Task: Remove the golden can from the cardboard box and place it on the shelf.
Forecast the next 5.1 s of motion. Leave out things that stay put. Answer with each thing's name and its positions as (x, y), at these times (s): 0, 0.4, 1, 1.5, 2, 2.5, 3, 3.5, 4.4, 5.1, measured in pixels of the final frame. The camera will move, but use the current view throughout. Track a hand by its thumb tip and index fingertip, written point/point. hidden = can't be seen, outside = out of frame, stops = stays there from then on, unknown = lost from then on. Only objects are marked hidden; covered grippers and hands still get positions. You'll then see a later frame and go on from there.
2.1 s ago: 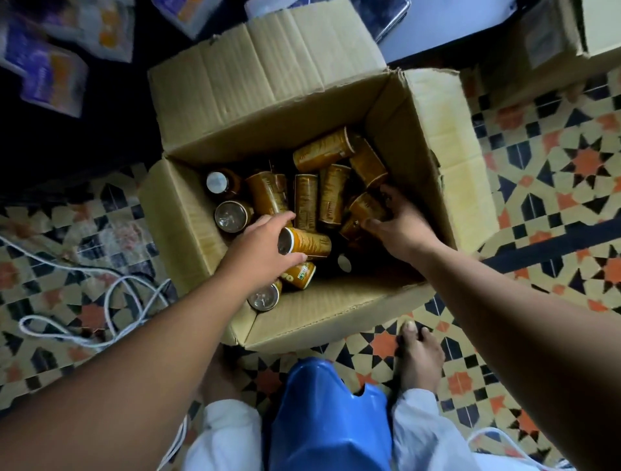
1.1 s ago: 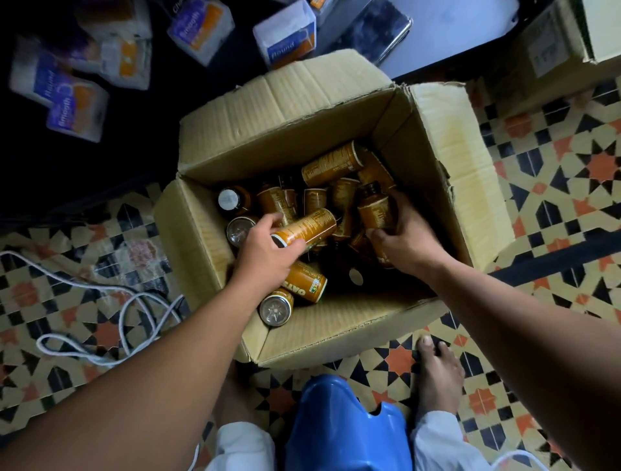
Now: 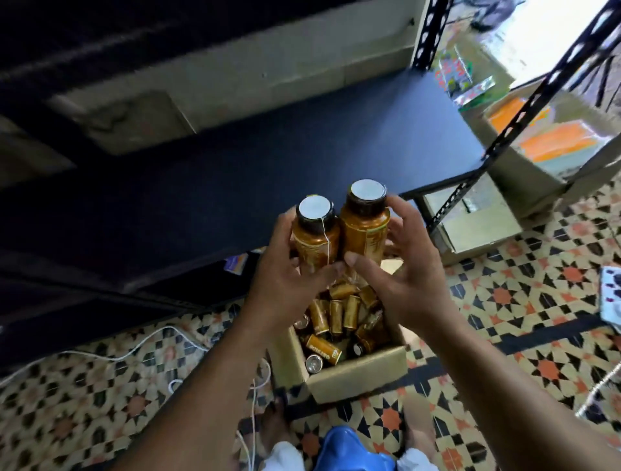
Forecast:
golden Oatside bottle: (316, 238) hidden hidden outside outside outside outside outside outside outside
golden Oatside bottle: (365, 226) hidden hidden outside outside outside outside outside outside outside

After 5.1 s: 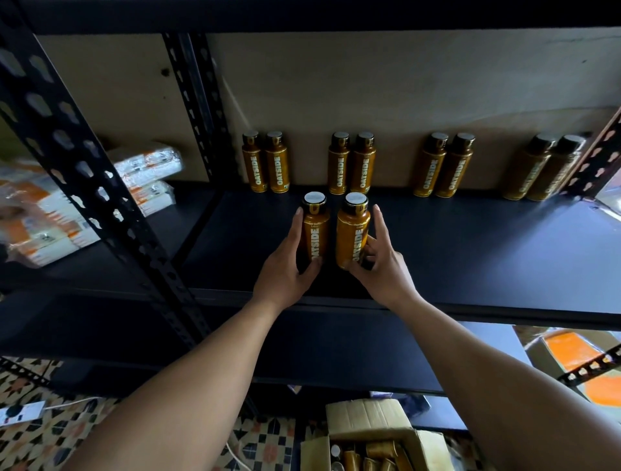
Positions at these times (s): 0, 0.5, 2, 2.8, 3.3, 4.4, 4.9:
golden Oatside bottle: (315, 229) (318, 230) (283, 197) (282, 195) (279, 196) (275, 202) (275, 202)
golden Oatside bottle: (352, 231) (347, 231) (311, 197) (308, 196) (308, 197) (303, 203) (303, 203)
left hand: (325, 257)/(299, 206) (328, 260)/(299, 207) (289, 219)/(265, 175) (287, 217)/(261, 173) (290, 222)/(254, 172) (327, 304)/(309, 278) outside
right hand: (342, 262)/(379, 205) (340, 264)/(370, 204) (301, 222)/(320, 169) (298, 221)/(320, 169) (295, 226)/(329, 170) (368, 325)/(370, 292) outside

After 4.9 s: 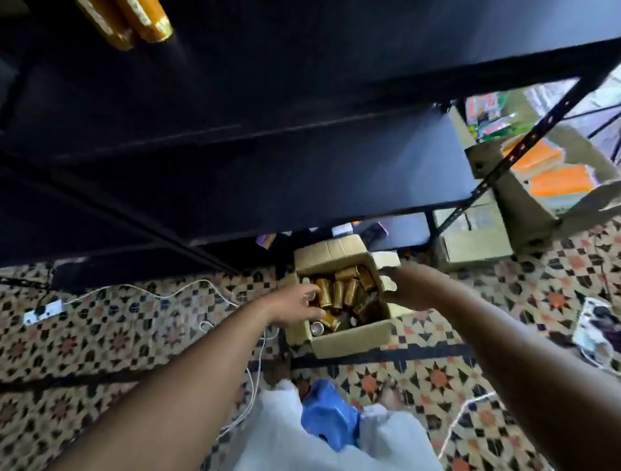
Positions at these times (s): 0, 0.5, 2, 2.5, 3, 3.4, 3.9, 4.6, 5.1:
golden Oatside bottle: (323, 292) (323, 292) (327, 289) (332, 291) (329, 285) (332, 267) (310, 227) (182, 106) (143, 46)
golden Oatside bottle: (366, 279) (366, 279) (363, 280) (361, 281) (352, 284) (356, 275) (358, 237) (274, 50) (206, 14)
left hand: (326, 311)/(319, 286) (325, 334)/(321, 325) (333, 294)/(330, 269) (336, 300)/(328, 271) (333, 295)/(324, 268) (337, 279)/(328, 250) (322, 249)/(297, 200) (214, 137)/outside (165, 68)/outside
right hand: (379, 293)/(380, 281) (348, 334)/(352, 320) (366, 289)/(375, 280) (364, 286)/(371, 279) (362, 282)/(370, 275) (364, 263)/(371, 258) (359, 226)/(368, 211) outside outside

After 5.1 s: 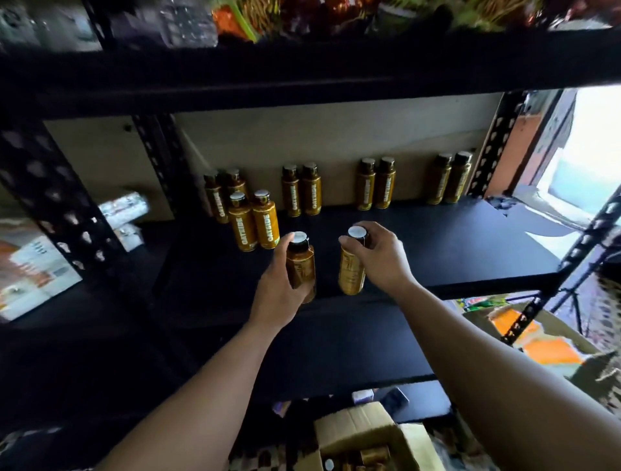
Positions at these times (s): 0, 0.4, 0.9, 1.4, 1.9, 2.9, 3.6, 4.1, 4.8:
golden Oatside bottle: (301, 267) (301, 256) (305, 247) (308, 239) (309, 237) (311, 234) (315, 234) (320, 234) (322, 230)
golden Oatside bottle: (353, 261) (351, 254) (356, 242) (348, 234) (348, 233) (351, 235) (349, 234) (344, 234) (346, 229)
left hand: (315, 281)/(293, 231) (313, 273)/(290, 223) (317, 266)/(293, 216) (320, 255)/(285, 214) (322, 257)/(281, 219) (326, 255)/(290, 214) (325, 257)/(299, 216) (330, 255)/(303, 218) (330, 254)/(308, 214)
right hand: (340, 237)/(350, 230) (344, 242)/(349, 219) (349, 237)/(359, 203) (342, 254)/(363, 206) (337, 256)/(361, 214) (344, 259)/(367, 217) (340, 257)/(363, 219) (339, 259)/(361, 220) (342, 254)/(360, 209)

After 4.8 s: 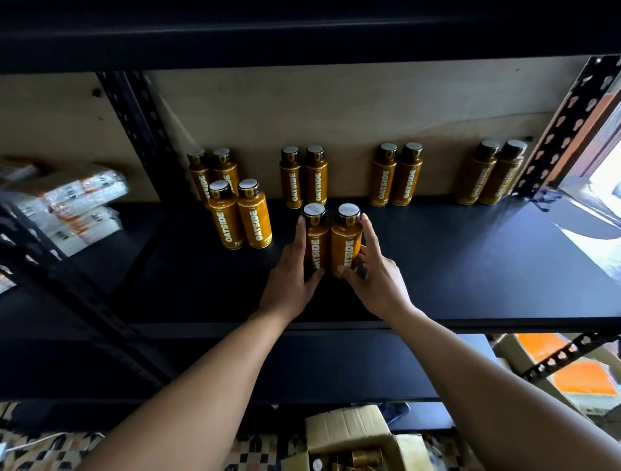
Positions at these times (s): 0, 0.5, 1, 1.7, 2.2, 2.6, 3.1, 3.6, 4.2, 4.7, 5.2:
golden Oatside bottle: (316, 239) (329, 218) (330, 208) stops
golden Oatside bottle: (346, 240) (355, 219) (356, 208) stops
left hand: (326, 267)/(299, 218) (336, 245)/(315, 197) (337, 233)/(317, 187) (337, 232)/(316, 189) (337, 233)/(316, 189) (336, 231)/(316, 188) (336, 241)/(302, 192) (331, 279)/(322, 266) outside outside outside
right hand: (341, 268)/(368, 214) (353, 245)/(373, 192) (353, 233)/(372, 183) (349, 234)/(376, 188) (351, 234)/(377, 189) (350, 233)/(378, 189) (347, 237)/(385, 193) (370, 291)/(378, 276) outside outside outside

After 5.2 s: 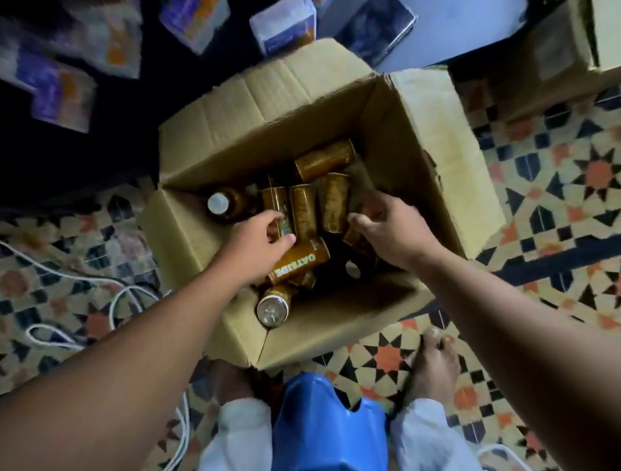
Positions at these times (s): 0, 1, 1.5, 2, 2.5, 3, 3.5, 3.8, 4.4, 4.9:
golden Oatside bottle: (228, 202) (229, 203) (241, 202) (251, 199) hidden hidden hidden hidden hidden hidden
golden Oatside bottle: (335, 204) (332, 195) (347, 188) (352, 189) hidden hidden hidden hidden hidden hidden
left hand: (294, 235)/(285, 213) (250, 204)/(223, 183) (254, 198)/(232, 189) (262, 199)/(233, 176) unknown
right hand: (350, 212)/(357, 197) (320, 202)/(334, 164) (339, 182)/(368, 139) (341, 209)/(368, 155) unknown

